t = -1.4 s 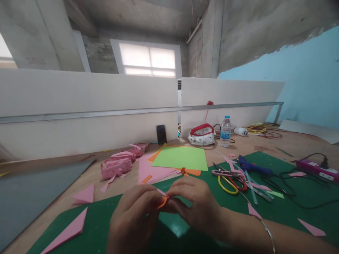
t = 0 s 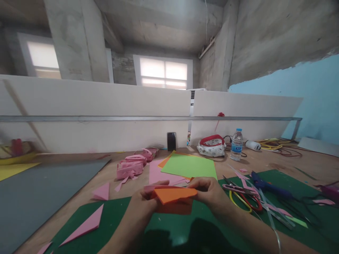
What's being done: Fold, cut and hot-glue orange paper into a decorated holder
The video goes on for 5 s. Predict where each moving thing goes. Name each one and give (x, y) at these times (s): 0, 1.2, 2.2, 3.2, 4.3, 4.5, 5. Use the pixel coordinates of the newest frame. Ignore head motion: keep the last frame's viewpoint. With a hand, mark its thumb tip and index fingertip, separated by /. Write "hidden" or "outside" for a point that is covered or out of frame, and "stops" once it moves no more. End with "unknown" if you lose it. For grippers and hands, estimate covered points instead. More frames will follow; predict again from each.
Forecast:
orange paper holder with pink handle: (174, 198) (184, 250) outside outside outside outside outside
blue hot glue gun: (268, 188) (268, 188) (196, 216) (205, 227) (264, 180) stops
left hand: (168, 197)/(170, 190) (180, 249)/(176, 250) (170, 252)/(173, 253) outside (179, 246)/(177, 245) (182, 243)/(182, 233) (185, 242)/(182, 230)
right hand: (186, 194)/(186, 192) (266, 181)/(264, 176) (208, 241)/(196, 228) (213, 248)/(218, 245) (261, 177)/(255, 170) (218, 204)/(213, 201) (188, 235)/(185, 226)

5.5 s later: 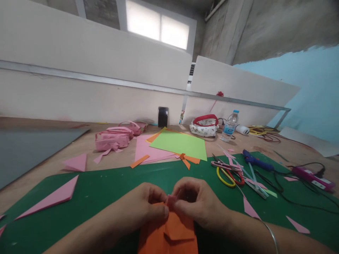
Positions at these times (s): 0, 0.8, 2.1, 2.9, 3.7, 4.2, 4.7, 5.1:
orange paper holder with pink handle: (168, 233) (171, 239) (169, 235) (170, 239) (170, 237) (173, 242) (173, 240) (171, 238)
left hand: (172, 211)/(168, 219) (179, 208)/(173, 223) (177, 208)/(169, 215) (172, 209)/(170, 216) (169, 213)/(171, 216) (168, 218)/(168, 201) (173, 214)/(173, 202) (176, 206)/(170, 192)
right hand: (173, 208)/(172, 203) (182, 208)/(171, 211) (179, 202)/(169, 204) (178, 205)/(173, 207) (176, 205)/(175, 210) (174, 207)/(176, 212) (175, 204)/(178, 210) (176, 199)/(177, 209)

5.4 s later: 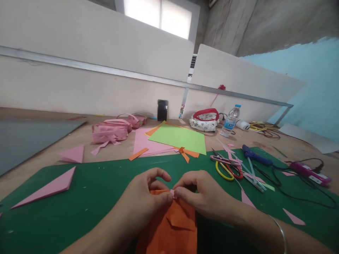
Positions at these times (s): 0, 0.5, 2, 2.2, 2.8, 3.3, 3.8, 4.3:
orange paper holder with pink handle: (168, 224) (172, 222) (171, 213) (170, 205) (163, 199) (161, 174) (167, 178) (163, 170)
left hand: (175, 193)/(168, 183) (176, 190)/(171, 185) (173, 177)/(169, 178) (168, 169)/(164, 169) (159, 167)/(159, 168) (150, 157)/(150, 149) unknown
right hand: (177, 192)/(173, 200) (178, 194)/(175, 199) (186, 175)/(178, 163) (212, 186)/(205, 171) unknown

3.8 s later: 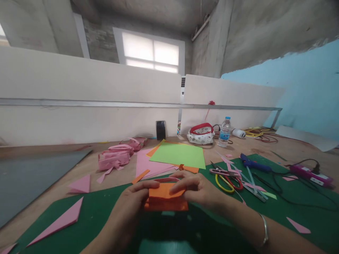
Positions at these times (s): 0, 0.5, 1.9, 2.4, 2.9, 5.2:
orange paper holder with pink handle: (166, 196) (162, 189) (161, 205) (159, 215) (156, 218) (155, 222)
blue hot glue gun: (254, 164) (254, 164) (254, 164) (247, 162) (250, 149) hidden
right hand: (184, 197)/(170, 194) (175, 196)/(168, 193) (175, 205)/(170, 197) (237, 154)/(237, 150) (247, 154)/(248, 153) unknown

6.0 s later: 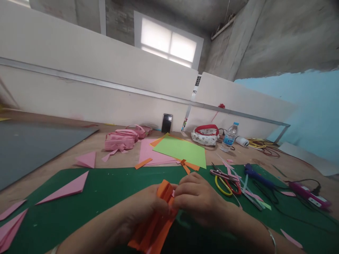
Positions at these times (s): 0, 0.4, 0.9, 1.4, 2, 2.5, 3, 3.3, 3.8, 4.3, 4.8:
orange paper holder with pink handle: (156, 222) (157, 220) (164, 192) (175, 188) (178, 184) (175, 189) (176, 189) (179, 195) (181, 194) (184, 201) (184, 201)
left hand: (169, 220)/(180, 202) (177, 211)/(179, 197) (171, 175)/(169, 173) (174, 205)/(182, 187) (190, 192)/(185, 188) (189, 195)/(181, 202) (190, 197)/(182, 203) (192, 200)/(184, 211) (196, 201)/(186, 215) (198, 203)/(190, 190) (192, 194)/(178, 171)
right hand: (180, 202)/(175, 210) (175, 209)/(172, 213) (177, 197)/(176, 187) (185, 184)/(181, 182) (187, 182)/(184, 172) (185, 185)/(176, 169) (183, 186)/(181, 180) (180, 189)/(178, 172) (182, 188)/(182, 160) (186, 186)/(183, 175) (185, 189)/(181, 175)

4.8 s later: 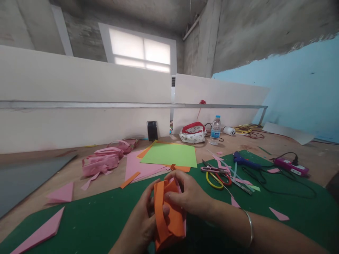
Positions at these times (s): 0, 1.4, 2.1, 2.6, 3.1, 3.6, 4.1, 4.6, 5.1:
orange paper holder with pink handle: (169, 212) (168, 188) (162, 191) (163, 193) (164, 195) (164, 197) (162, 193) (164, 193) (165, 197)
left hand: (173, 203)/(163, 180) (166, 197)/(163, 187) (157, 189)/(151, 196) (159, 192)/(153, 201) (158, 192)/(154, 202) (159, 191)/(152, 205) (164, 204)/(158, 187) (157, 200)/(158, 191) (159, 210)/(153, 203)
right hand: (169, 198)/(164, 184) (177, 177)/(173, 167) (169, 201)/(166, 173) (175, 198)/(166, 172) (177, 199)/(166, 175) (175, 204)/(164, 182) (175, 194)/(168, 182) (178, 189)/(169, 180) (179, 190)/(170, 184)

